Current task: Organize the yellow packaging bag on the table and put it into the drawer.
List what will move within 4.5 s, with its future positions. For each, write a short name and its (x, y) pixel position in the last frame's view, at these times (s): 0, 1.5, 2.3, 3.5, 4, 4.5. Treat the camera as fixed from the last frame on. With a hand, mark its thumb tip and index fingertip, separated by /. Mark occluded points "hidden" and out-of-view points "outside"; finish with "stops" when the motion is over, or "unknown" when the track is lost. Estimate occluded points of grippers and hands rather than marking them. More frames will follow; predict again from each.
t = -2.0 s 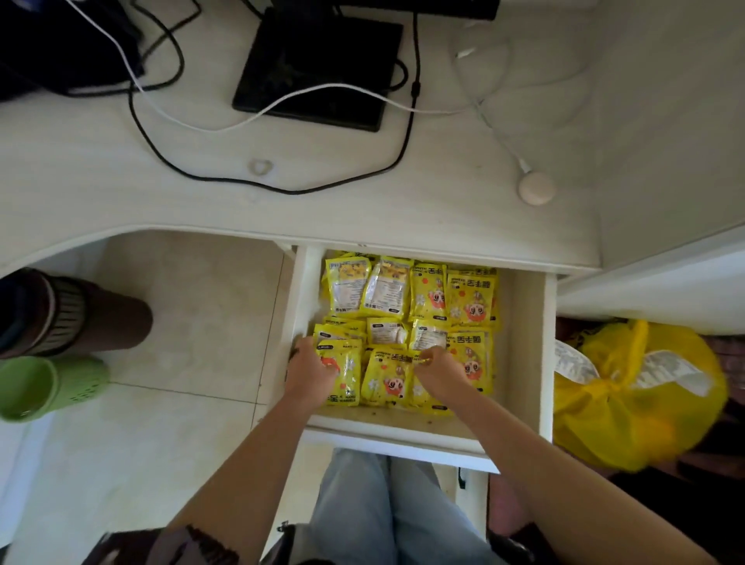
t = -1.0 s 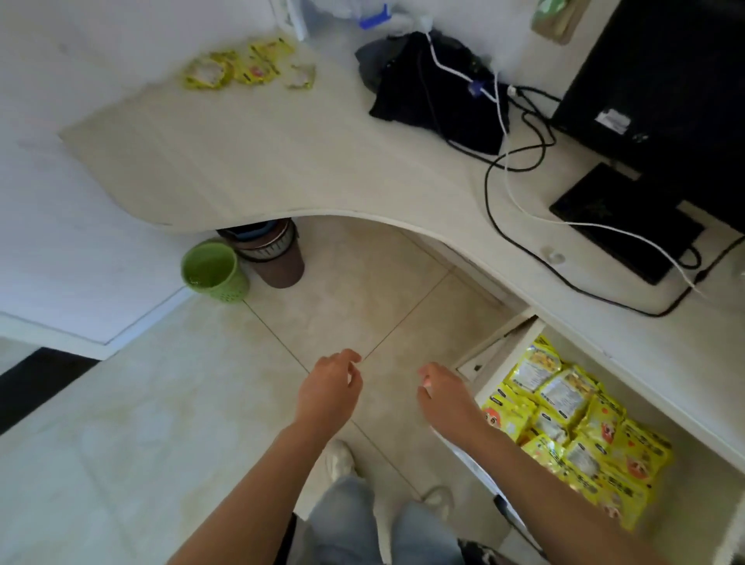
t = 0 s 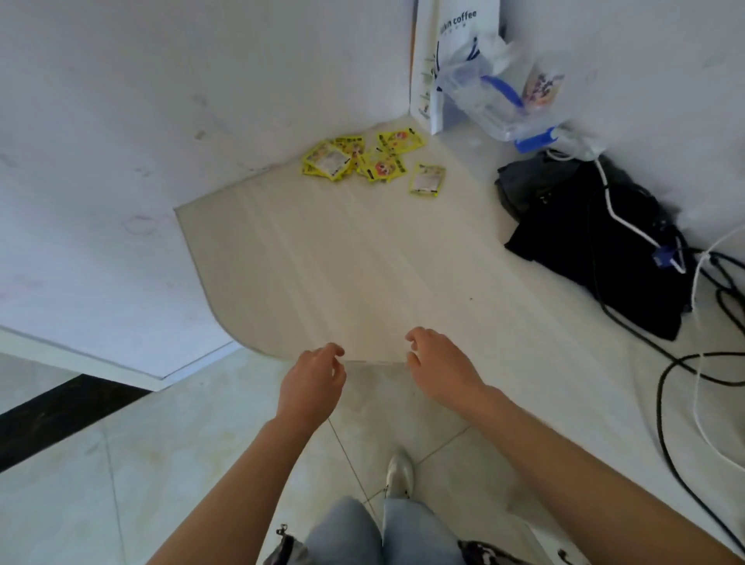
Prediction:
stack of yellow packets, white label on top: (329, 161) (335, 183) (327, 195) (332, 191) (326, 192) (332, 198)
stack of yellow packets, cartoon on top: (382, 167) (378, 173) (381, 188) (388, 184) (384, 185) (404, 164)
left hand: (339, 359)/(343, 349) (325, 158)/(335, 138) (324, 180)/(328, 159) (331, 167)/(330, 153) (324, 170)/(328, 148) (330, 172)/(332, 157)
right hand: (412, 347)/(409, 333) (390, 161)/(380, 147) (385, 173)/(381, 160) (387, 168)/(375, 159) (387, 176)/(379, 153) (393, 152)/(404, 149)

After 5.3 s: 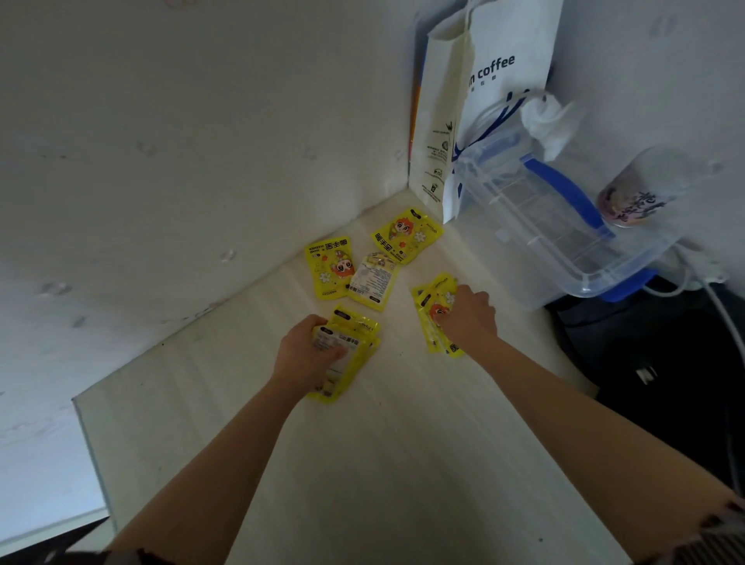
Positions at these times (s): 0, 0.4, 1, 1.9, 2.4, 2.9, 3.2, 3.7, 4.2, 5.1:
stack of yellow packets, white label on top: (341, 353) (342, 375) (357, 389) outside outside outside outside outside outside outside
stack of yellow packets, cartoon on top: (440, 313) (439, 335) (462, 403) outside outside outside outside outside outside outside
left hand: (343, 349)/(331, 329) (343, 367)/(332, 345) (359, 384)/(345, 358) outside outside outside outside outside outside outside
right hand: (436, 310)/(457, 298) (435, 332)/(454, 322) (452, 393)/(474, 386) outside outside outside outside outside outside outside

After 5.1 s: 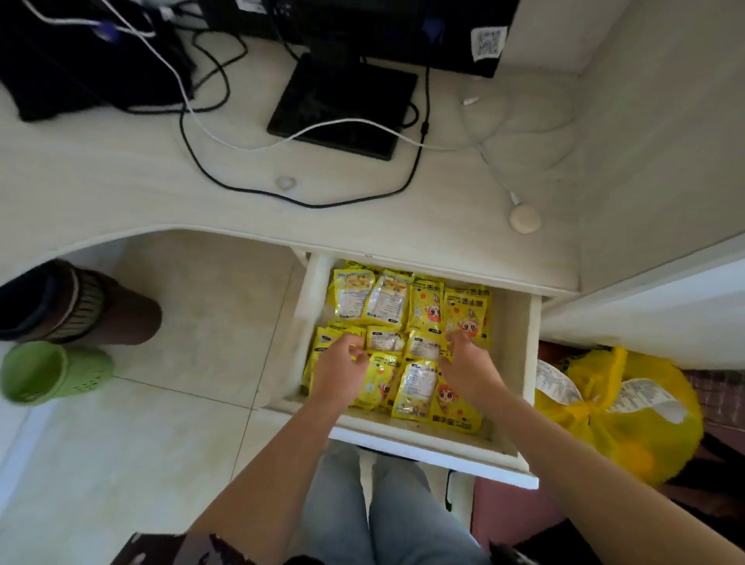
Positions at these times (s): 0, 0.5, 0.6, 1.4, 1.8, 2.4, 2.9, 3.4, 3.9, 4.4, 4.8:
left hand: (364, 353)/(364, 342) (208, 382)/(218, 365) (167, 396)/(176, 377) outside outside outside outside outside outside outside outside
right hand: (443, 357)/(447, 334) (288, 355)/(288, 334) (249, 364)/(250, 345) outside outside outside outside outside outside outside outside

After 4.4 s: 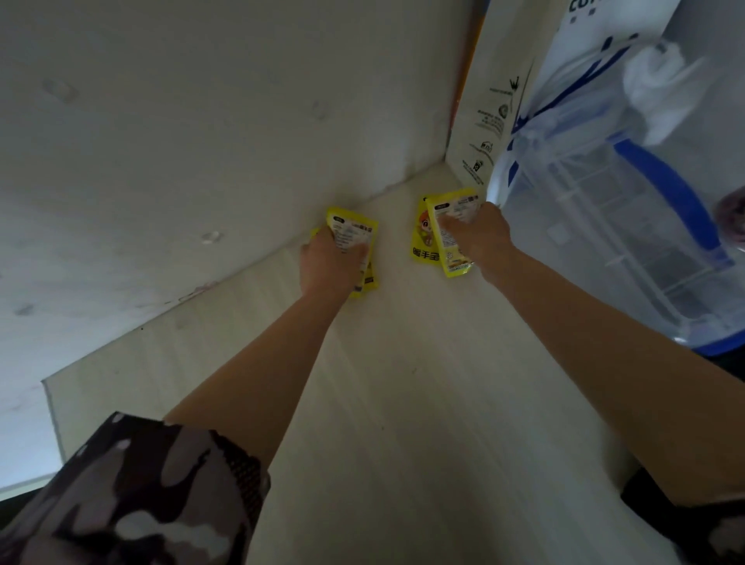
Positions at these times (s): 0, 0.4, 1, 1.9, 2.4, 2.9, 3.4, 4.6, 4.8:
yellow packet with white label: (349, 242) (368, 257) (384, 303) outside outside hidden hidden hidden hidden
yellow packet with cartoon face: (352, 266) (348, 250) (383, 287) outside outside hidden hidden hidden hidden
yellow packet with white label: (456, 231) (437, 238) (434, 280) outside outside hidden hidden hidden hidden
yellow packet with cartoon face: (435, 231) (432, 227) (431, 265) outside outside hidden hidden hidden hidden
left hand: (362, 244)/(342, 240) (380, 263)/(342, 233) (388, 309)/(369, 274) outside outside outside outside outside outside
right hand: (435, 212)/(459, 215) (431, 234)/(455, 215) (441, 290)/(442, 265) outside outside outside outside outside outside

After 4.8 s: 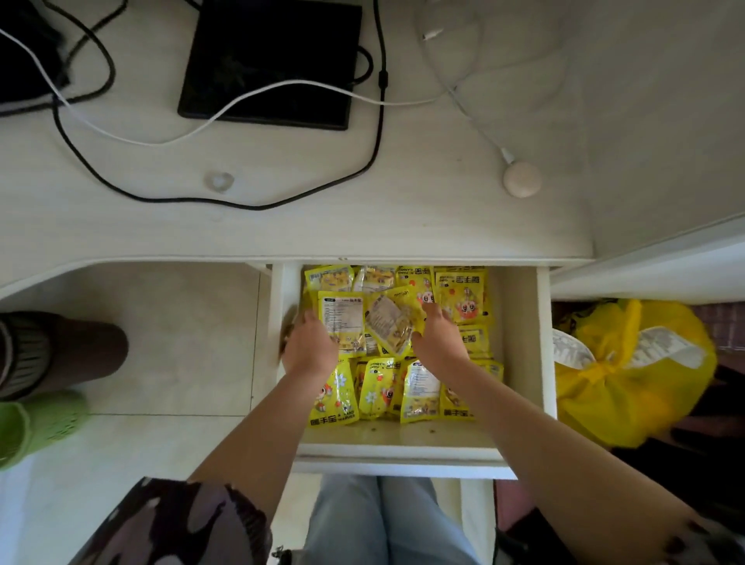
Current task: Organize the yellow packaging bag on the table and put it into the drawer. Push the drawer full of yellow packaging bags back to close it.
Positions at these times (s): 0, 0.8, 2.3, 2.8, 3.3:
white desk drawer: (407, 363) (407, 363) (413, 327) (411, 286) (405, 278)
yellow packet with white label: (342, 323) outside outside hidden hidden
yellow packet with cartoon face: (331, 325) outside outside hidden hidden
yellow packet with white label: (389, 322) outside outside hidden hidden
yellow packet with cartoon face: (400, 309) (360, 542) (360, 542) hidden hidden
left hand: (333, 340)/(316, 315) (327, 442)/(333, 444) (312, 414)/(313, 416) (317, 310)/(318, 311) (326, 279)/(326, 270)
right hand: (418, 334)/(426, 307) (436, 434)/(432, 426) (472, 428)/(475, 412) (470, 311)/(471, 306) (470, 283)/(464, 270)

